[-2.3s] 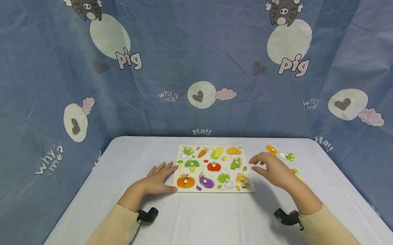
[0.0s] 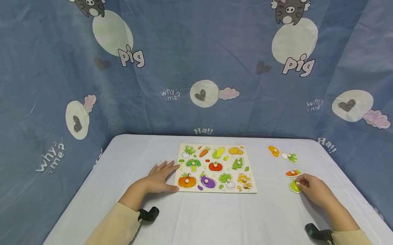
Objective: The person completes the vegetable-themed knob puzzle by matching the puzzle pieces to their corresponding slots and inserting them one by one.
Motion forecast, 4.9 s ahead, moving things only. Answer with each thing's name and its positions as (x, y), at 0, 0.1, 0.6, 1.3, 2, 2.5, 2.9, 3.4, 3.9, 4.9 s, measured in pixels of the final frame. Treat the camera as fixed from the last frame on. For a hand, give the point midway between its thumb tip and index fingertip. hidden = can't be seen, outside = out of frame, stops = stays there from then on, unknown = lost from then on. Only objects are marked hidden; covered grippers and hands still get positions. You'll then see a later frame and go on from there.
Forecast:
yellow-green corn puzzle piece: (295, 186) (296, 185) (292, 181) (267, 164) (235, 152) (225, 150) (219, 153) stops
right hand: (290, 182) (290, 182) (286, 177) (260, 163) (229, 151) (219, 148) (214, 150) (211, 152) (211, 152) (216, 150)

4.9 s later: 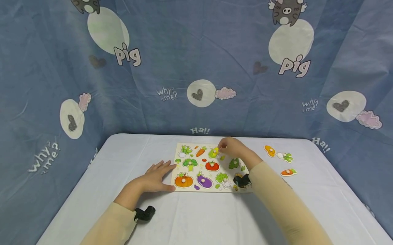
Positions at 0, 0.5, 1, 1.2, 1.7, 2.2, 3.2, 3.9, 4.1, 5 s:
orange-yellow potato puzzle piece: (270, 150) (270, 150) (270, 150) (270, 150) (270, 150) (270, 150) (267, 150) (265, 148) (260, 148) (237, 149)
right hand: (213, 149) (224, 149) (241, 151) (246, 150) (258, 149) (264, 148) (263, 150) (259, 147) (254, 147) (232, 148)

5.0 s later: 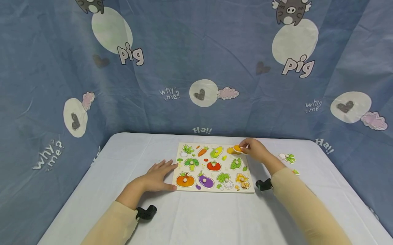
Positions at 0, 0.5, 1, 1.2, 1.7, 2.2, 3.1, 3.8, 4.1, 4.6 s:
right hand: (234, 148) (228, 150) (227, 150) (227, 150) (227, 149) (227, 150) (242, 150) (265, 159) (273, 163) (282, 169)

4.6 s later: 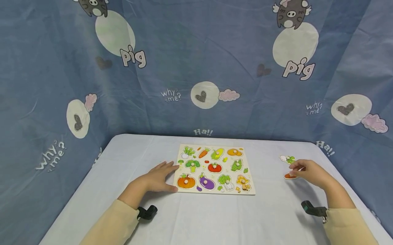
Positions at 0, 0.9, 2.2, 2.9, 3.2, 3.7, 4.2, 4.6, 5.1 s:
orange carrot puzzle piece: (292, 176) (291, 176) (283, 165) (260, 157) (245, 154) (225, 150) (209, 152) (204, 153) (202, 153)
right hand: (283, 171) (283, 175) (275, 166) (253, 157) (238, 154) (218, 151) (203, 152) (198, 153) (196, 153)

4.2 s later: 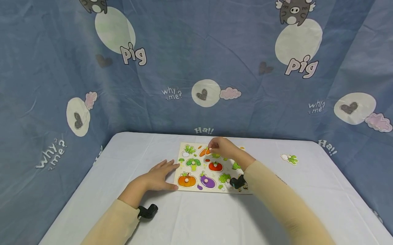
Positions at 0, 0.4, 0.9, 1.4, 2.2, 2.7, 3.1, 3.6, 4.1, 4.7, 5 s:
right hand: (203, 150) (199, 151) (196, 152) (197, 152) (204, 147) (217, 145) (234, 146) (260, 146) (276, 150) (281, 155) (281, 157)

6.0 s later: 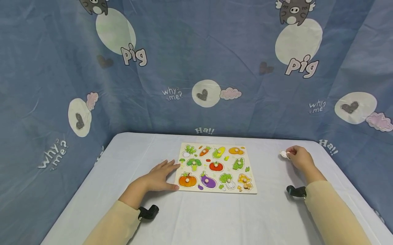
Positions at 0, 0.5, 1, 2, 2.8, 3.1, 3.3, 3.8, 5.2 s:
white radish puzzle piece with green leaves: (287, 154) (280, 150) (261, 143) (210, 144) (191, 153) (189, 152) stops
right hand: (280, 153) (272, 148) (254, 141) (202, 143) (185, 152) (183, 151) stops

